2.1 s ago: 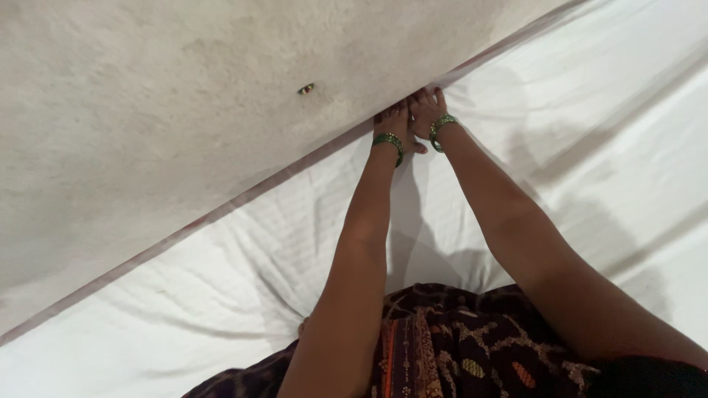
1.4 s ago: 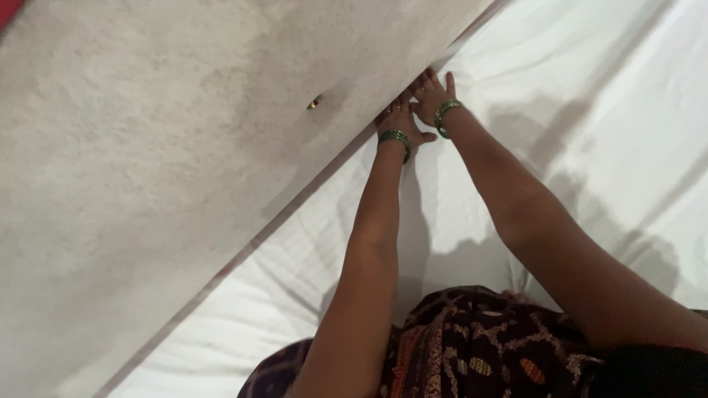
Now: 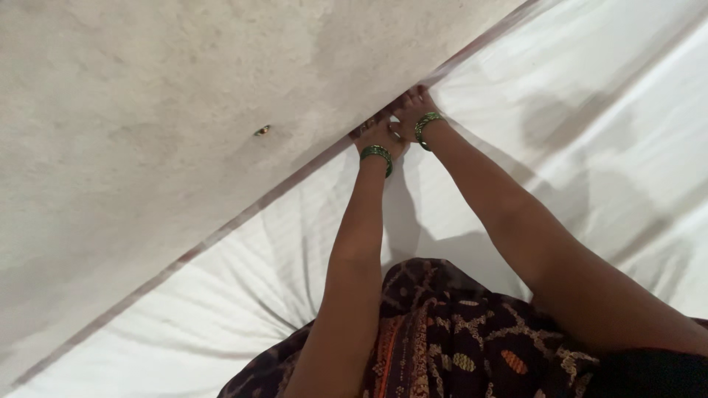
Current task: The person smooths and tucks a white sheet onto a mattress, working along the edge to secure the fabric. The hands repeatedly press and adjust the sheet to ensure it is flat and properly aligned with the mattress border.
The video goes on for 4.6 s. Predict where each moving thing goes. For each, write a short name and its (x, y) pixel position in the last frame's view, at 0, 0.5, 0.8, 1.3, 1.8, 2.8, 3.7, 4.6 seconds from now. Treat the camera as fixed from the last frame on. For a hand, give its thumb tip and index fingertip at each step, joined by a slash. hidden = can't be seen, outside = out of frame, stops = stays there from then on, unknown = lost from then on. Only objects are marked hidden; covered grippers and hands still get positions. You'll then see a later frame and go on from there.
white bed sheet: (426, 221) (443, 226) (451, 224) (443, 221) (453, 220) (456, 220) (463, 224) (466, 225)
left hand: (405, 140)/(388, 111) (402, 139)/(378, 110) (410, 139)/(370, 105) (412, 129)/(378, 92) (415, 137)/(372, 101) (434, 134)/(394, 93) (446, 141)/(402, 90) (436, 145)/(390, 95)
right hand: (391, 127)/(397, 109) (390, 132)/(395, 111) (401, 123)/(401, 96) (397, 121)/(394, 96) (402, 121)/(397, 97) (402, 107)/(397, 81) (419, 111)/(418, 90) (420, 103)/(419, 68)

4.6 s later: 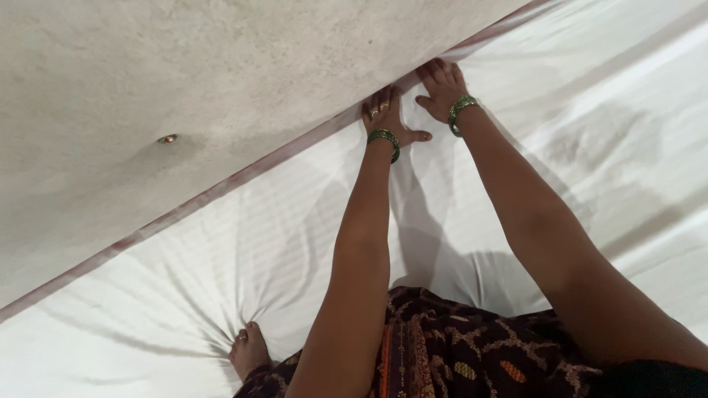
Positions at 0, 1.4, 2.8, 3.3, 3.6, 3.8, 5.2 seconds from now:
white bed sheet: (442, 227) (447, 227) (444, 224) (430, 222) (411, 222) (397, 232) (411, 232)
left hand: (430, 142)/(393, 85) (437, 134)/(396, 76) (432, 130)/(400, 83) (425, 142)/(397, 85) (414, 152)/(385, 92) (400, 164)/(386, 106) (391, 157)/(358, 115)
right hand: (418, 101)/(423, 67) (420, 89)/(427, 61) (405, 96)/(413, 67) (403, 99)/(406, 74) (389, 105)/(390, 83) (379, 119)/(375, 97) (385, 135)/(386, 107)

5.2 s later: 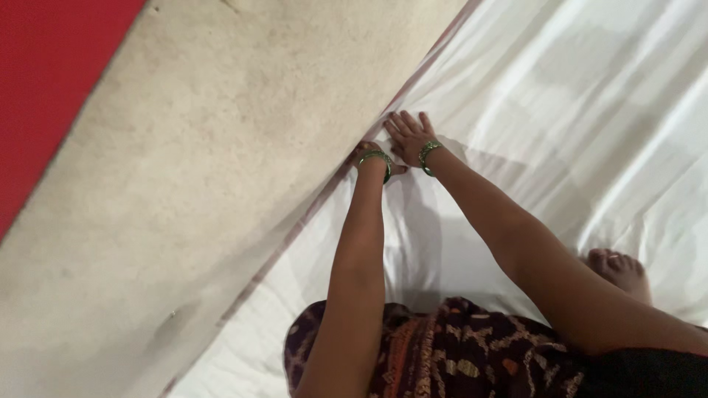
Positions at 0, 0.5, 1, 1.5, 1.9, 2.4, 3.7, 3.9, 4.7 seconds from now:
white bed sheet: (442, 238) (429, 232) (438, 223) (451, 217) (449, 222) (455, 220) (476, 216) stops
left hand: (402, 169)/(361, 137) (392, 152)/(359, 126) (392, 149)/(360, 118) (391, 140)/(364, 118) (387, 141)/(366, 117) (418, 150)/(372, 113) (423, 134)/(379, 103) (422, 135)/(375, 107) (441, 126)/(399, 90)
right hand: (392, 148)/(386, 122) (388, 139)/(385, 111) (390, 132)/(385, 104) (389, 137)/(383, 110) (383, 132)/(378, 111) (389, 128)/(383, 106) (403, 130)/(393, 103) (415, 116)/(410, 87) (413, 110)/(409, 82)

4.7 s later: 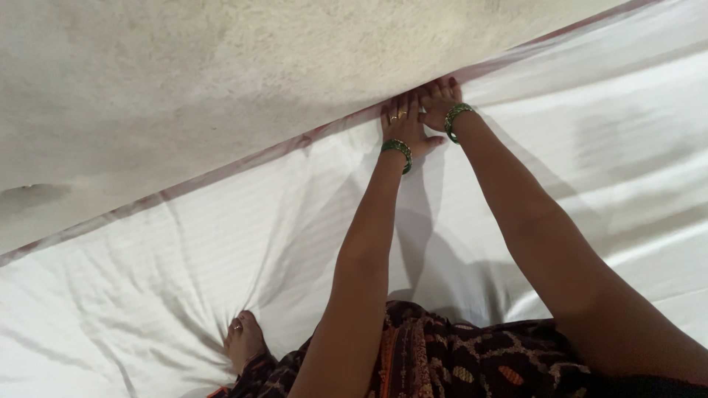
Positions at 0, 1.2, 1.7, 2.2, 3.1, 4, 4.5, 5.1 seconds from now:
white bed sheet: (442, 238) (453, 242) (444, 245) (450, 247) (451, 250) (440, 249) (447, 255) (446, 256)
left hand: (442, 141)/(414, 91) (442, 132)/(401, 89) (451, 134)/(425, 90) (453, 144)/(422, 90) (439, 139)/(411, 78) (450, 150)/(423, 87) (444, 163)/(419, 99) (433, 167)/(411, 110)
right hand: (416, 115)/(420, 86) (436, 108)/(438, 79) (423, 108)/(426, 80) (423, 108)/(424, 79) (418, 120)/(428, 86) (420, 111)/(423, 75) (418, 132)/(419, 90) (413, 141)/(421, 100)

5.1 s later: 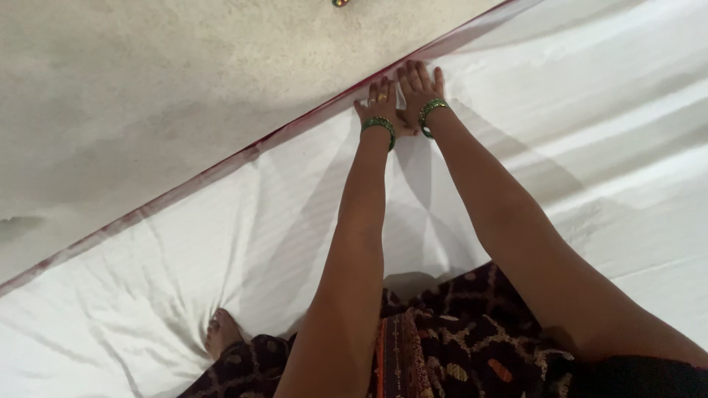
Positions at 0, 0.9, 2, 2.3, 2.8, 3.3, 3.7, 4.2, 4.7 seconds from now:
white bed sheet: (431, 227) (423, 235) (460, 264) (491, 268) (518, 241) (396, 268) (395, 260) (322, 268) (325, 284)
left hand: (416, 137)/(392, 78) (406, 145)/(391, 87) (346, 250)/(321, 202) (356, 236)/(337, 190) (354, 223)/(333, 175) (346, 209)/(335, 159) (359, 167)/(337, 142) (413, 192)/(411, 181) (281, 338)/(272, 337)
right hand: (396, 112)/(402, 68) (386, 132)/(383, 87) (317, 237)/(323, 198) (329, 227)/(336, 189) (366, 189)/(364, 155) (364, 174)/(369, 145) (365, 162)/(359, 130) (356, 175)/(345, 146) (352, 188)/(338, 164)

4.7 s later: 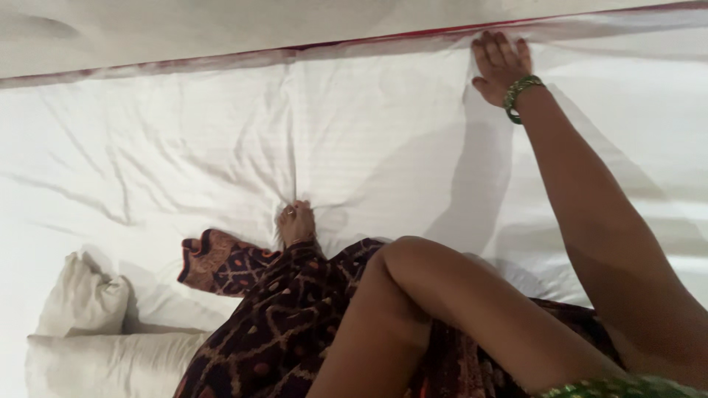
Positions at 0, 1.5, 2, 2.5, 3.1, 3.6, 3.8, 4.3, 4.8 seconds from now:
white bed sheet: (387, 171) (391, 177) (392, 181) (394, 177) (395, 174) (474, 160) (480, 156) (487, 155) (490, 165)
left hand: (320, 200)/(313, 195) (316, 202)/(303, 195) (317, 206)/(309, 204) (316, 207)/(310, 202) (355, 170)/(352, 157) (525, 41)/outside (530, 66)/outside (526, 63)/outside (528, 56)/outside
right hand: (474, 81)/(475, 41) (483, 83)/(486, 45) (481, 83)/(483, 45) (483, 82)/(485, 46) (485, 75)/(486, 37) (527, 33)/outside (520, 27)/outside (520, 35)/outside (527, 29)/outside

